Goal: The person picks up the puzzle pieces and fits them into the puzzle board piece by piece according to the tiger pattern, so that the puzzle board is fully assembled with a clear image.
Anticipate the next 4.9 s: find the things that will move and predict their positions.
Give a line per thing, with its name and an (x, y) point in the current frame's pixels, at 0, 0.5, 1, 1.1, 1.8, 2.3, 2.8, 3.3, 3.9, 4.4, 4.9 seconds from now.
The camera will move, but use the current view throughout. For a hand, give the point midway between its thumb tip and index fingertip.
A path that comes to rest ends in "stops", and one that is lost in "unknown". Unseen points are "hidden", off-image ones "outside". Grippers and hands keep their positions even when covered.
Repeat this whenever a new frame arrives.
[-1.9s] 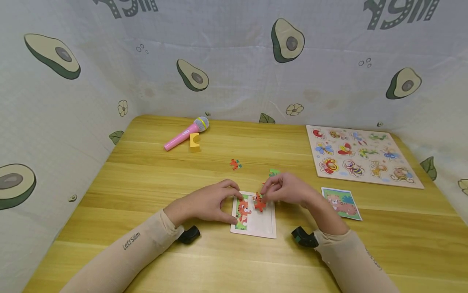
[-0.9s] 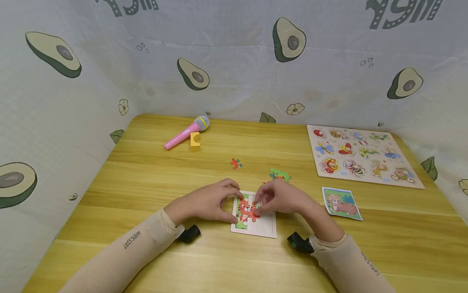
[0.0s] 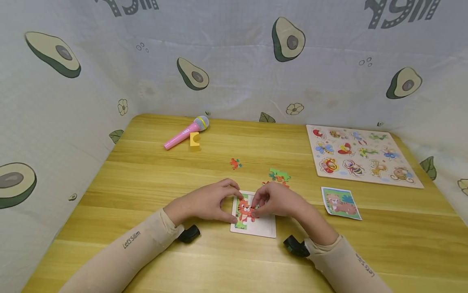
puzzle piece with tiger legs and grass: (265, 183) (265, 183) (265, 183) (265, 183) (269, 187) (270, 185) (270, 186) (271, 186) (272, 185) (272, 184) (262, 200)
right hand: (263, 215) (263, 215) (283, 197) (288, 194) (284, 190) (284, 188) (284, 188) (283, 189) (283, 188) (284, 187) (276, 204)

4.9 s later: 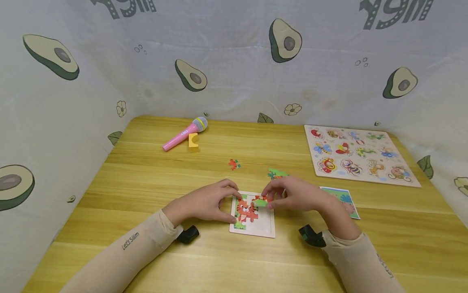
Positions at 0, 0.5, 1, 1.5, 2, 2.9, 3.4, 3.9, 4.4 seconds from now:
square wooden tiger puzzle board: (252, 214) (252, 214) (253, 213) (253, 207) (252, 205) stops
puzzle piece with tiger legs and grass: (260, 201) (254, 217) (253, 219) (252, 213) stops
left hand: (248, 212) (247, 211) (247, 211) (247, 205) (247, 203) stops
right hand: (275, 204) (268, 222) (266, 223) (264, 216) (263, 216) (258, 217) (259, 217) (259, 216) (264, 211)

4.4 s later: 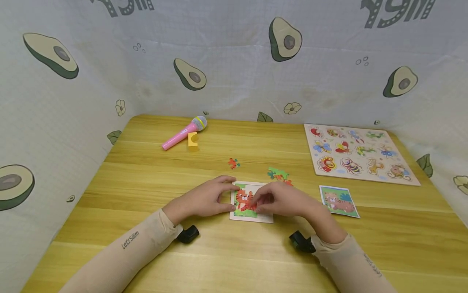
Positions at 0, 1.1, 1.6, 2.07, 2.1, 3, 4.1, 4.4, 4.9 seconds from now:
light green puzzle piece with orange tab: (282, 175) (282, 175) (282, 175) (282, 175) (282, 175) (281, 174) (269, 175) (258, 183) (251, 189)
right hand: (264, 210) (297, 190) (297, 189) (296, 189) (296, 189) (290, 176) (280, 179) (268, 187) (261, 192)

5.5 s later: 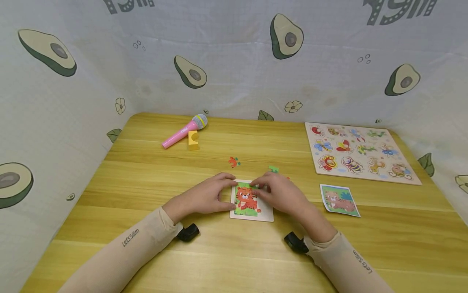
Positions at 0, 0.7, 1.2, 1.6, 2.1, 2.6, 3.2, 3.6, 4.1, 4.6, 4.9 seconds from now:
right hand: (260, 192) (260, 193) (258, 192) (258, 192) (262, 193) (264, 194) (264, 195) (264, 195) (282, 181) (286, 172) (284, 173)

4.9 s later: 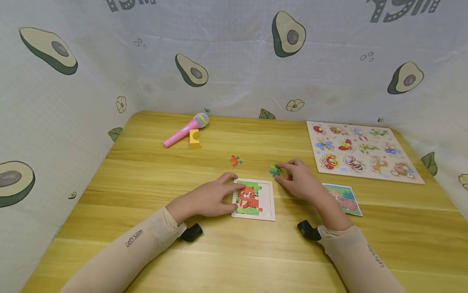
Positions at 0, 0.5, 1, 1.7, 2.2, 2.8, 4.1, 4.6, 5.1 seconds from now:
green puzzle piece with teal leaves: (275, 171) (275, 174) (275, 173) (265, 187) stops
right hand: (285, 172) (286, 174) (286, 173) (276, 188) (274, 190) (269, 192) (269, 192) (281, 193) (295, 189)

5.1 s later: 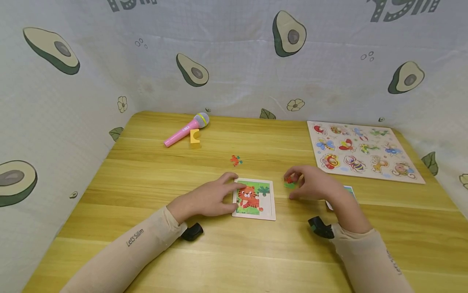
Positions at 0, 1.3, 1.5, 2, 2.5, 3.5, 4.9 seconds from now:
orange and green corner puzzle piece: (290, 181) (287, 186) (287, 186) (282, 188) (275, 196) (268, 206) (264, 208)
right hand: (295, 189) (296, 189) (296, 190) (293, 192) (286, 200) (278, 210) (275, 211)

